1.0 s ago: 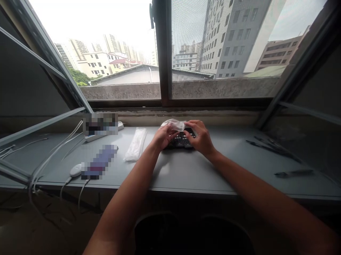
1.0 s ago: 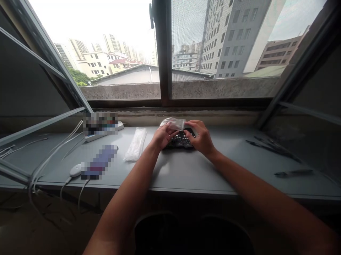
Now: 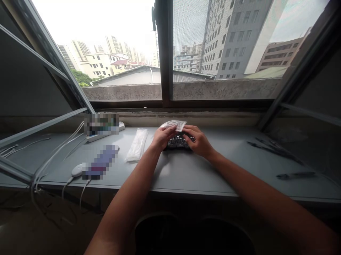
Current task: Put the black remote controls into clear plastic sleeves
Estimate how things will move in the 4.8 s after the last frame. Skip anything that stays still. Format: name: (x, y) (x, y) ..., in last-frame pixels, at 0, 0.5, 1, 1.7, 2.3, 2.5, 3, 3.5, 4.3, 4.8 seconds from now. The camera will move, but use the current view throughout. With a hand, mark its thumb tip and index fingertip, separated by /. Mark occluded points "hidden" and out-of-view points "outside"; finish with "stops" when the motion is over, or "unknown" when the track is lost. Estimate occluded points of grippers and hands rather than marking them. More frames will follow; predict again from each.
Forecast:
clear plastic sleeve: (174, 125) (168, 125) (169, 125) (169, 126) (171, 128) (171, 128) (171, 128) (176, 128) (176, 129) (163, 127)
left hand: (177, 126)/(174, 125) (177, 125)/(173, 126) (177, 126)/(173, 126) (178, 127)/(175, 126) (177, 126)/(178, 127) (177, 126)/(179, 128) (176, 125)/(179, 129) (175, 125)/(180, 127) (165, 122)/(169, 123) (157, 123)/(162, 121)
right hand: (184, 135)/(179, 130) (183, 137)/(177, 130) (183, 137)/(177, 132) (182, 140)/(178, 130) (183, 136)/(180, 130) (183, 138)/(180, 131) (181, 140)/(175, 132) (181, 141)/(175, 133) (178, 145)/(173, 134) (178, 148)/(172, 131)

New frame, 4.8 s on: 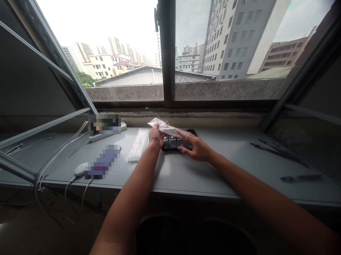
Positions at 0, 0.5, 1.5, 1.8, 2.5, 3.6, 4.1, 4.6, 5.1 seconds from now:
black remote control: (192, 133) (192, 133) (192, 133) (192, 133) (192, 133) (195, 133) (199, 128) (196, 132) (194, 131)
left hand: (159, 123)/(164, 121) (157, 123)/(160, 120) (144, 124)/(152, 120) (150, 117)/(160, 119) (170, 123)/(169, 122) (165, 122)/(165, 122) stops
right hand: (180, 148)/(175, 131) (179, 148)/(174, 134) (179, 148)/(173, 134) (182, 142)/(176, 129) (184, 138)/(175, 129) (196, 137)/(196, 131) (201, 123)/(196, 126) (198, 126)/(192, 127) (197, 127)/(190, 128)

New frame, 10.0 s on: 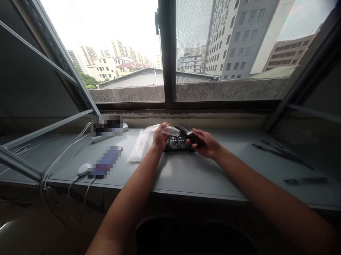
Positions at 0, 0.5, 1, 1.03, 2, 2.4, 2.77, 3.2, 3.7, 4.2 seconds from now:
clear plastic sleeve: (162, 129) (162, 129) (163, 129) (163, 129) (161, 126) (161, 126) (161, 127) (162, 124) (158, 123) (168, 121)
black remote control: (191, 135) (190, 133) (193, 125) (194, 127) (186, 132) (184, 135) (183, 139) (181, 136) (176, 133) (175, 129)
left hand: (166, 123)/(166, 123) (165, 123)/(165, 123) (163, 123)/(163, 122) (163, 123)/(163, 122) (157, 121)/(158, 120) (156, 122)/(157, 120) (160, 120)/(161, 119) (179, 124)/(174, 118) (172, 121)/(169, 119) (182, 127)/(181, 123)
right hand: (192, 130)/(189, 131) (192, 132)/(188, 131) (188, 134)/(188, 129) (188, 135)/(188, 128) (188, 132)/(185, 132) (187, 134)/(182, 132) (184, 137)/(180, 136) (183, 137)/(180, 132) (182, 137)/(185, 143) (181, 137)/(182, 142)

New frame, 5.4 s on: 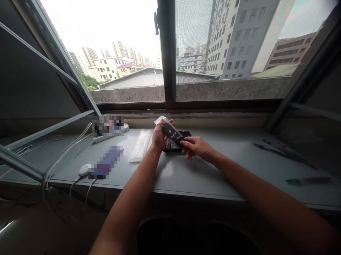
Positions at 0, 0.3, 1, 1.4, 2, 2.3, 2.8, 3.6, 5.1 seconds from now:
clear plastic sleeve: (169, 130) (168, 128) (165, 130) (169, 131) (167, 133) (172, 134) (172, 136) (163, 133) (184, 131)
black remote control: (173, 133) (173, 133) (170, 135) (172, 135) (170, 136) (173, 136) (173, 137) (163, 133) (183, 133)
left hand: (163, 119)/(169, 120) (166, 118)/(167, 120) (160, 120)/(160, 119) (165, 121)/(165, 121) (160, 122)/(160, 120) (165, 122)/(167, 121) (163, 122)/(166, 121) (156, 120)/(160, 118) (184, 126)/(191, 129)
right hand: (179, 142)/(181, 146) (178, 142)/(181, 145) (177, 143)/(179, 144) (177, 145)/(179, 142) (179, 147)/(182, 148) (176, 146)/(178, 145) (177, 145)/(180, 149) (177, 152)/(171, 148) (185, 143)/(182, 147)

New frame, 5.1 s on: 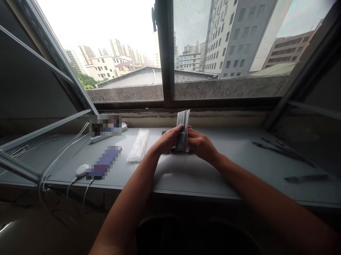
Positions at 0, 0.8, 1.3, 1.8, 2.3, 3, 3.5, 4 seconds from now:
clear plastic sleeve: (183, 130) (179, 126) (195, 128) (196, 138) (196, 138) (196, 138) (196, 138) hidden
black remote control: (182, 132) (179, 127) (195, 129) (196, 138) (196, 138) (196, 138) (196, 138) hidden
clear plastic sleeve: hidden hidden hidden hidden hidden (136, 149) (170, 122) (178, 124)
left hand: (182, 125)/(190, 128) (183, 130)/(185, 129) (169, 121)/(169, 122) (167, 126)/(166, 121) (154, 133)/(148, 138) (156, 134)/(148, 134) (170, 124)/(170, 118) (179, 123)/(176, 119)
right hand: (184, 142)/(180, 146) (185, 132)/(184, 128) (194, 131)/(197, 123) (196, 136)/(197, 136) (199, 132)/(202, 133) (198, 132)/(200, 134) (194, 133)/(194, 133) (184, 140)/(185, 139)

